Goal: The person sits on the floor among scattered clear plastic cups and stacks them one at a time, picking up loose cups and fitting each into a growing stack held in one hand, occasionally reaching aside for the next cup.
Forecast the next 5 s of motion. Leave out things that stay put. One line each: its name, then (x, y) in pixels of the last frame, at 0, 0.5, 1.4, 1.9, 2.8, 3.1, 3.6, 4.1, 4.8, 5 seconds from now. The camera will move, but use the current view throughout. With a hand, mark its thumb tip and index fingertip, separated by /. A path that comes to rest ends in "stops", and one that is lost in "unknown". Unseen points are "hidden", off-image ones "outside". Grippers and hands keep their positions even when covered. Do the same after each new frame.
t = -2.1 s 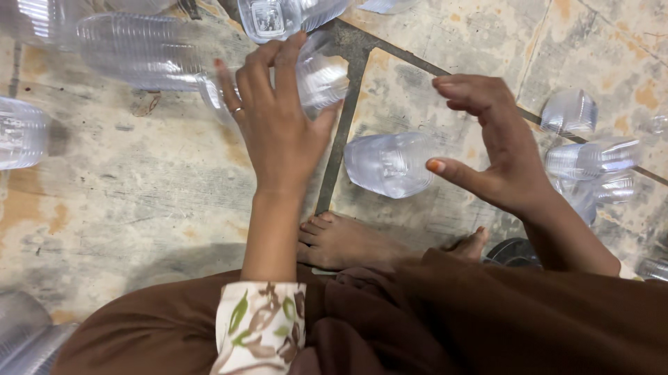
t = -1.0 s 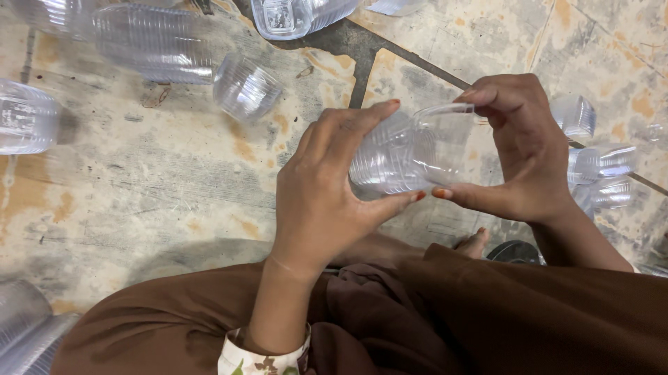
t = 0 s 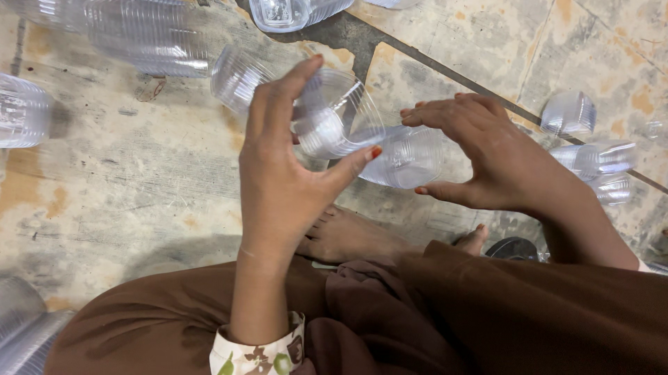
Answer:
few nested clear plastic cups: (334, 115) (411, 165) (410, 165) (323, 106) (409, 162) (413, 166) (424, 164) (438, 155) hidden hidden
left hand: (378, 155)/(319, 67) (445, 230)/(420, 95) (441, 222)/(425, 113) (367, 153)/(300, 52) (444, 241)/(413, 109) (442, 223)/(421, 130) (429, 213)/(411, 135) (383, 141)/(359, 102) (352, 116)/(332, 84) (290, 101)/(231, 48)
right hand: (420, 195)/(408, 119) (440, 205)/(446, 83) (470, 192)/(451, 115) (429, 198)/(406, 122) (441, 225)/(435, 107) (447, 219)/(434, 117) (453, 214)/(440, 113) (456, 189)/(440, 123) (419, 219)/(430, 105) (390, 221)/(393, 111)

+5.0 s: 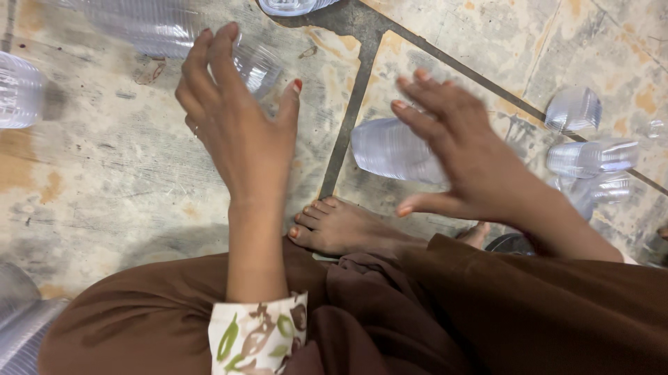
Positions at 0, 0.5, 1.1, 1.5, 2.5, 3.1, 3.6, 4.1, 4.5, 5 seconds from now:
tall stack of clear plastic cups: (395, 150) (395, 150) (395, 150) (395, 150) (395, 150) (395, 150) (395, 150) (395, 150) (418, 135) (431, 132)
short stack of clear square cups: (254, 67) (332, 73) (425, 146) (414, 151) (408, 146) (297, 85) (289, 58) (280, 64) stops
left hand: (293, 89)/(234, 31) (361, 108)/(274, 15) (457, 208)/(429, 100) (443, 207)/(430, 105) (439, 196)/(419, 86) (332, 90)/(277, 59) (320, 87)/(294, 87) (307, 74)/(282, 56) (393, 176)/(384, 103) (416, 157)/(401, 102)
right hand: (393, 214)/(401, 101) (435, 191)/(475, 87) (466, 194)/(471, 84) (463, 193)/(464, 92) (516, 165)/(518, 65) (468, 182)/(433, 115) (458, 192)/(493, 56) (335, 176)/(333, 113) (409, 98)/(399, 72) (427, 99)/(426, 74)

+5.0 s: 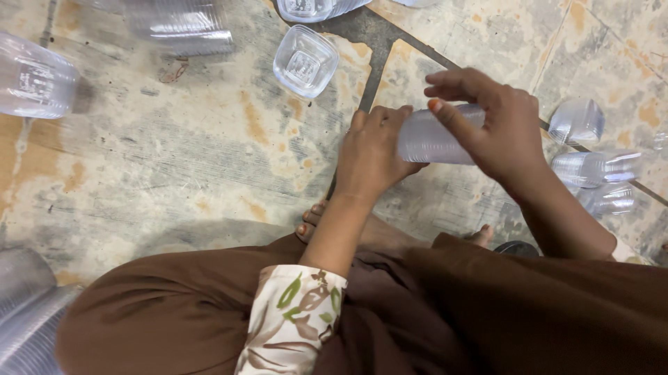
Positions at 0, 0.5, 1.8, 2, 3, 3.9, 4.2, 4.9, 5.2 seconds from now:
tall stack of clear plastic cups: (438, 135) (444, 140) (446, 155) (446, 143) outside outside outside (42, 115) (29, 110)
left hand: (422, 163)/(408, 108) (421, 169)/(417, 110) (455, 185)/(479, 126) (440, 183)/(462, 108) (33, 232)/outside (112, 132)/outside (66, 102)/outside (43, 99)/outside (98, 77)/(3, 112)
right hand: (435, 105)/(434, 81) (443, 111)/(435, 100) (426, 134)/(411, 123) (435, 129)/(422, 113) (401, 135)/(385, 130) (382, 137)/(366, 128) (384, 148)/(369, 134) (374, 130)/(358, 123) (390, 139)/(373, 131)

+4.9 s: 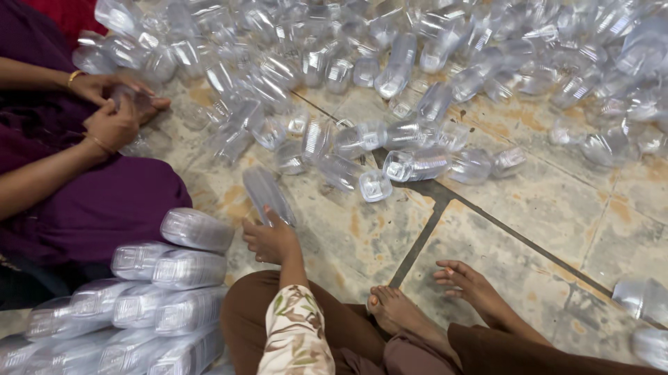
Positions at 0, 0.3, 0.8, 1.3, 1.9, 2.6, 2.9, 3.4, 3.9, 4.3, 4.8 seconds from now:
tall stack of clear plastic cups: (268, 198) (265, 195) (234, 183) (247, 199) (253, 202) (256, 214) (230, 240) (224, 245) stops
small stack of clear plastic cups: (470, 166) (470, 166) (470, 166) (470, 166) (470, 166) (470, 166) (470, 166) (470, 166) (470, 166) (448, 187) (432, 222)
left hand: (264, 196)/(232, 212) (289, 191)/(243, 199) (258, 180)/(203, 181) (279, 204)/(223, 218) (260, 188)/(241, 174) (259, 207)/(249, 191) (234, 236)/(236, 226) (365, 223)/(359, 208) (361, 237)/(358, 227) (354, 257)/(356, 251) (374, 262)/(373, 247)
right hand: (440, 262)/(429, 257) (453, 272)/(441, 267) (449, 271)/(438, 265) (444, 271)/(432, 265) (448, 279)/(438, 270) (445, 280)/(435, 270) (447, 285)/(437, 274) (433, 284)/(426, 272) (460, 207)/(462, 176) (440, 216)/(452, 181) (420, 258)/(436, 218)

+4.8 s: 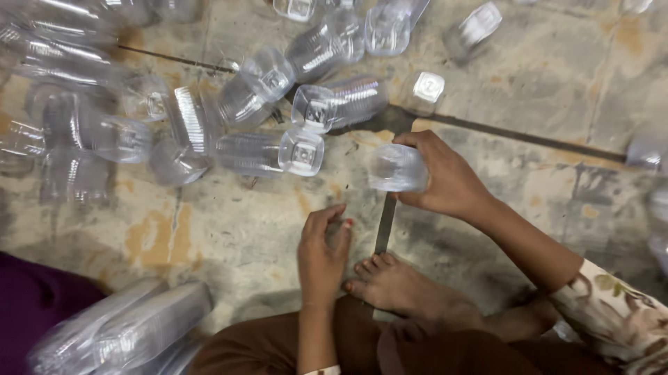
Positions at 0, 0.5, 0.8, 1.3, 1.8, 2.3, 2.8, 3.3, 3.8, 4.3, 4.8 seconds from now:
small stack of clear plastic cups: (398, 168) (360, 211) (356, 207) (360, 205) (360, 206) (361, 208) (358, 213) (375, 216) (383, 226) (390, 216) (388, 227)
left hand: (349, 224)/(342, 207) (347, 231)/(339, 203) (349, 226)/(330, 199) (361, 222)/(341, 194) (359, 229)/(340, 196) (362, 222)/(334, 193) (365, 225)/(345, 195) (383, 240)/(358, 198) (387, 243)/(361, 200) (374, 236)/(354, 197) (390, 246)/(372, 205)
right hand: (398, 198)/(401, 142) (374, 230)/(363, 186) (363, 212)/(353, 177) (374, 211)/(360, 178) (370, 218)/(360, 181) (372, 210)/(369, 192) (375, 216)/(368, 190) (392, 244)/(376, 190) (388, 248)/(384, 194) (399, 235)/(387, 175) (395, 257)/(375, 180)

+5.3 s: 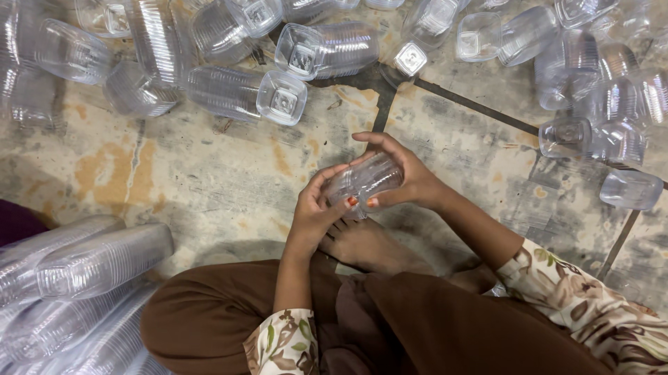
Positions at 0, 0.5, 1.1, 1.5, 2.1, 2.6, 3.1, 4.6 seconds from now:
small stack of clear plastic cups: (364, 182) (362, 181) (372, 166) (389, 143) stops
clear plastic cup: hidden hidden (329, 180) (329, 183) (340, 195) (338, 188) (342, 200) (327, 187)
left hand: (354, 201)/(345, 167) (355, 201)/(345, 166) (343, 190)/(329, 155) (336, 189)/(323, 152) (334, 190)/(341, 165) (323, 185)/(330, 158) (336, 195)/(341, 165) (335, 186)/(326, 151)
right hand: (370, 206)/(356, 139) (369, 203)/(353, 149) (364, 191)/(364, 137) (356, 190)/(347, 131) (350, 224)/(336, 169) (364, 218)/(349, 164) (358, 226)/(336, 173) (370, 179)/(374, 120)

